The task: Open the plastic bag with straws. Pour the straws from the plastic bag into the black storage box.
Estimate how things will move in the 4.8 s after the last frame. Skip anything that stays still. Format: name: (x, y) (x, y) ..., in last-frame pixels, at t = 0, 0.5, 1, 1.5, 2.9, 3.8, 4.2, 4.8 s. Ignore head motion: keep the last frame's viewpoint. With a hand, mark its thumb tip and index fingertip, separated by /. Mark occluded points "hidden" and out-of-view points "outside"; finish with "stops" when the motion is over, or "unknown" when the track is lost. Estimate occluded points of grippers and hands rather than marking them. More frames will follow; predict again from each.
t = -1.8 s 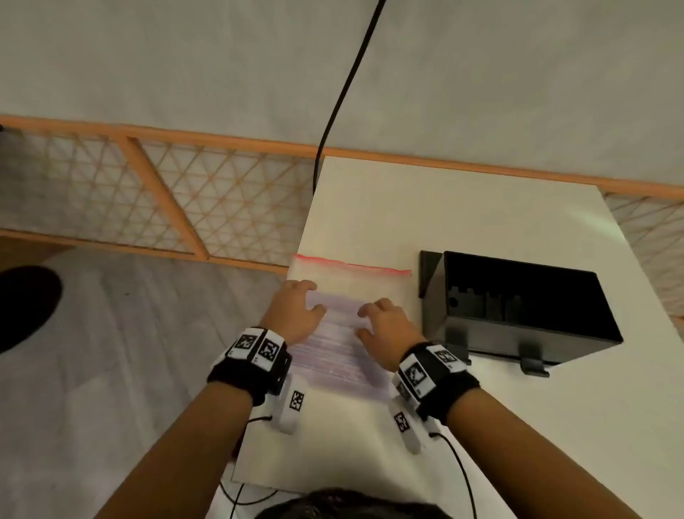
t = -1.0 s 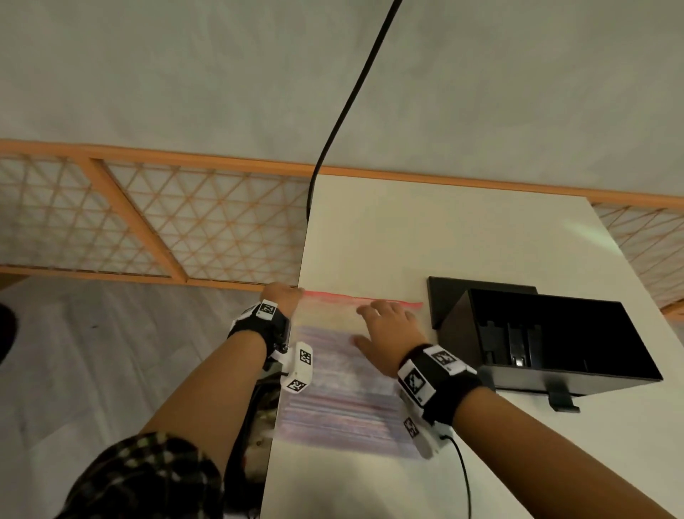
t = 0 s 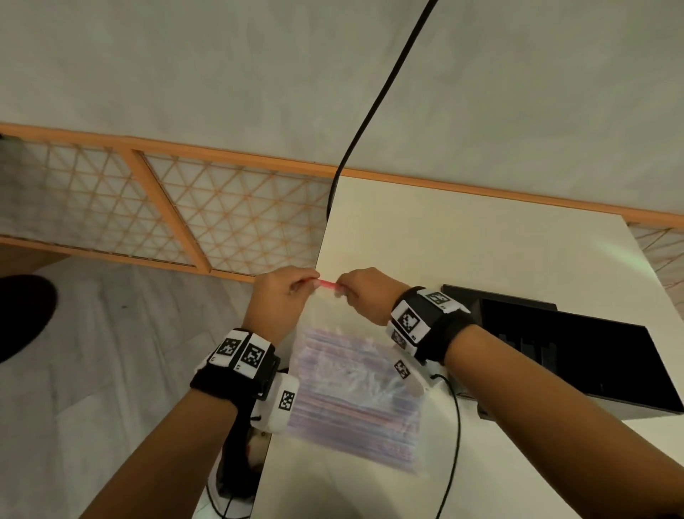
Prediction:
clear zip bag with red seal: (358, 375) (367, 389) (393, 396) (405, 398) (423, 440) (460, 378) (617, 460) outside
bunch of pink and blue straws: (355, 398) (363, 421) (388, 433) (398, 429) (419, 439) (478, 450) outside outside
left hand: (315, 282)/(319, 272) (292, 297)/(292, 281) (288, 313)/(325, 318) (347, 334)/(326, 332) (336, 410)/(369, 339) (418, 445)/(397, 364) (520, 430)/(531, 382) (625, 367)/(603, 360)
right hand: (347, 288)/(341, 295) (445, 331)/(425, 328) (507, 348)/(475, 339) (497, 358)/(513, 369) outside/(456, 408) (568, 375)/(529, 354) outside outside

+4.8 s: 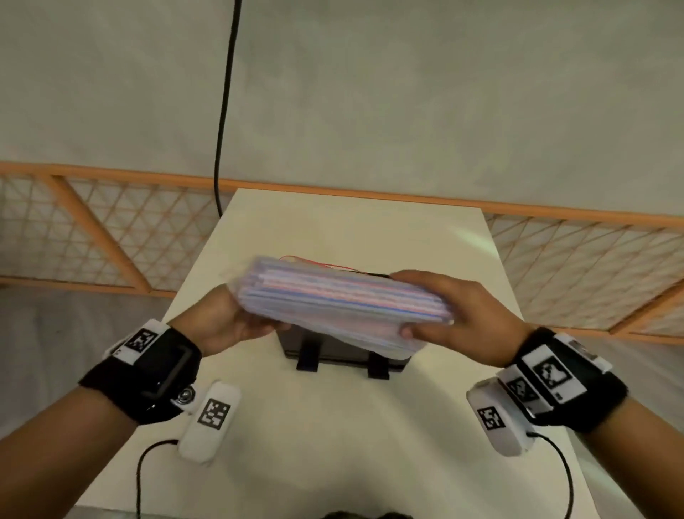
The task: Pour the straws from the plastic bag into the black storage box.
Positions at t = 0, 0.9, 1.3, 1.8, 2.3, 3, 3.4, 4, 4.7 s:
clear zip bag with red seal: (344, 305) (348, 266) (348, 253) (349, 248) (370, 246) (368, 241) (360, 253) (356, 237) (355, 240)
bunch of pink and blue straws: (344, 297) (355, 262) (351, 271) (352, 280) (360, 285) (354, 291) (347, 294) (346, 299) (345, 302)
single pale purple straw: hidden hidden (366, 185) (367, 188) (399, 190) (397, 240) (389, 245) (365, 240) (374, 267)
left hand: (282, 277)/(292, 281) (278, 204)/(293, 208) (261, 185)/(284, 189) (285, 213)/(279, 181) (308, 279)/(302, 251) (300, 247)/(281, 199) (327, 186)/(324, 178) (319, 159)/(315, 142) (327, 202)/(318, 196)
right hand: (401, 333)/(388, 279) (424, 247)/(422, 229) (437, 205)/(427, 197) (446, 202)/(436, 201) (474, 205)/(462, 207) (467, 215)/(460, 212) (472, 224)/(468, 217) (416, 241)/(423, 245) (434, 265)/(432, 260)

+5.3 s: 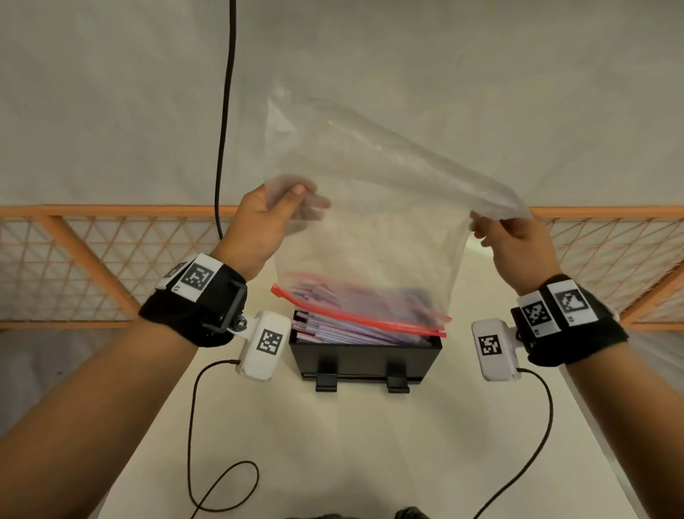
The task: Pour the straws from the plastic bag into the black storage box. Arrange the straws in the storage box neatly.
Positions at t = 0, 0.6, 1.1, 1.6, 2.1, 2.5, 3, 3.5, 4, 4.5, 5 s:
clear zip bag with red seal: (369, 219) (346, 171) (253, 238) (214, 379) (235, 383) (244, 393) stops
single pale purple straw: (380, 304) (371, 327) (371, 327) (365, 327) (379, 283) (353, 287) hidden hidden hidden hidden hidden
left hand: (302, 187)/(317, 190) (246, 153)/(259, 149) (269, 298)/(169, 188) (214, 366)/(201, 383) (260, 349)/(233, 334) (346, 363)/(308, 281) (348, 352)/(324, 264) (351, 304)/(338, 239) (329, 344)/(337, 295) (320, 325)/(323, 307) (310, 300)/(307, 256)
right hand: (478, 214)/(471, 216) (406, 249)/(433, 192) (355, 253)/(328, 259) (367, 291)/(394, 306) (388, 299)/(394, 310) (365, 316)/(371, 295) (356, 335)/(367, 299) (366, 339)/(379, 303) (377, 339)/(383, 308) stops

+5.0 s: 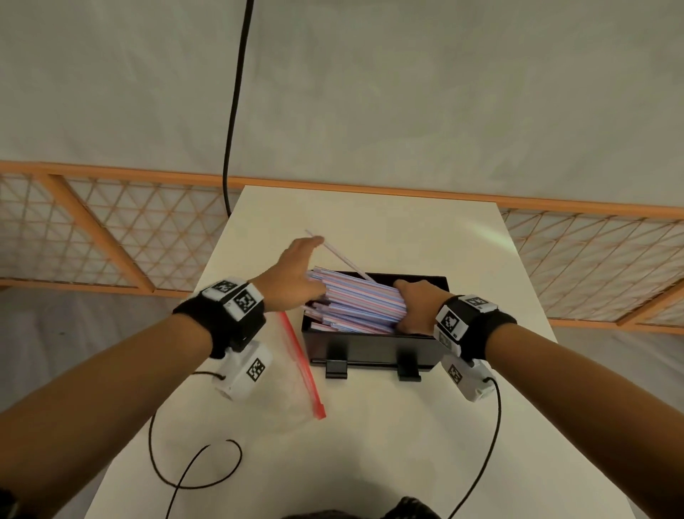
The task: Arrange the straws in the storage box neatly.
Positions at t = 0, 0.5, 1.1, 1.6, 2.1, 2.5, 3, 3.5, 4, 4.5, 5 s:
bunch of pink and blue straws: (360, 303) (358, 301) (366, 306) (382, 308) (384, 301) (384, 301) (385, 300) (385, 301) stops
left hand: (324, 288)/(322, 240) (321, 326)/(327, 269) (334, 328)/(320, 256) (346, 361)/(336, 276) (342, 357)/(336, 277) (342, 357)/(336, 278) (343, 357)/(336, 277) (347, 357)/(336, 276) (350, 348)/(337, 277) (349, 348)/(340, 276) (362, 348)/(343, 273)
right hand: (391, 328)/(395, 299) (397, 327)/(394, 296) (413, 324)/(400, 283) (387, 379)/(397, 347) (384, 379)/(396, 344) (380, 380)/(398, 352) (372, 371)/(387, 337) (364, 364)/(377, 324) (362, 359)/(372, 320) (368, 360)/(378, 326) (366, 363)/(370, 319)

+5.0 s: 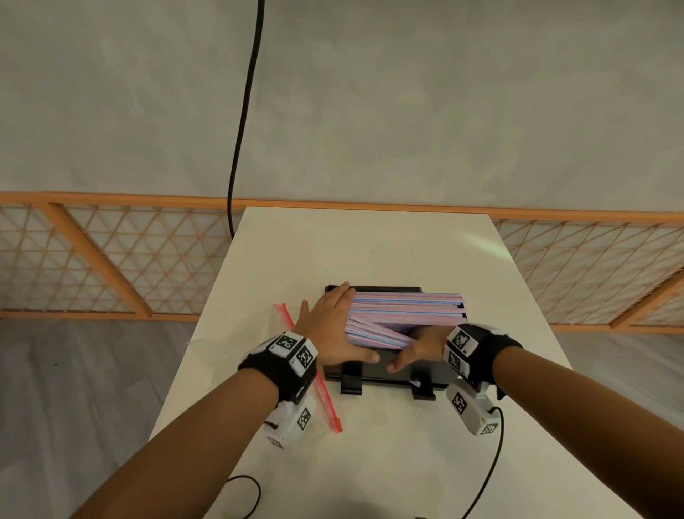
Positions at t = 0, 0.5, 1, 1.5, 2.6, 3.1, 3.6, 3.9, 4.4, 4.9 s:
bunch of pink and blue straws: (400, 315) (396, 316) (399, 323) (404, 324) (398, 321) (395, 318) (397, 318) (398, 321) (391, 320) (386, 324)
left hand: (378, 358)/(354, 286) (369, 358)/(359, 294) (377, 371)/(370, 298) (379, 357)/(381, 307) (377, 357)/(401, 337) (375, 354)/(398, 336) (377, 355)/(398, 325) (385, 357)/(376, 293) (389, 360)/(364, 290) (394, 358)/(368, 294)
right hand: (384, 372)/(382, 330) (391, 348)/(400, 322) (433, 317)/(426, 293) (419, 399)/(409, 404) (401, 384)/(411, 375) (422, 370)/(426, 371) (430, 375)/(424, 364) (453, 309)/(482, 284) (407, 323)/(430, 294) (378, 337)/(401, 314)

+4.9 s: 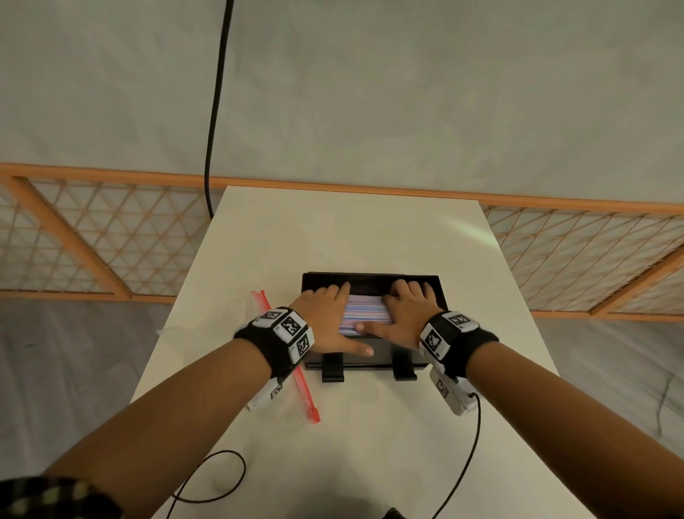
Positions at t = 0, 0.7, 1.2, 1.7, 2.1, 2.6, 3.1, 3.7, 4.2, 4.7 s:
bunch of pink and blue straws: (367, 314) (368, 312) (368, 317) (367, 321) (370, 322) (367, 314) (373, 311) (373, 301) stops
left hand: (373, 350)/(349, 282) (376, 352)/(342, 304) (377, 351)/(345, 302) (376, 354)/(347, 300) (381, 348)/(353, 295) (341, 328)/(342, 305) (351, 317)/(352, 287) (368, 366)/(350, 323) (354, 351)/(348, 321) (356, 352)/(358, 312)
right hand: (358, 328)/(383, 303) (356, 326)/(384, 300) (356, 316)/(386, 298) (349, 306)/(389, 311) (359, 307)/(386, 304) (381, 334)/(381, 301) (387, 321)/(388, 289) (376, 375)/(381, 327) (375, 369)/(383, 329) (380, 370)/(386, 335)

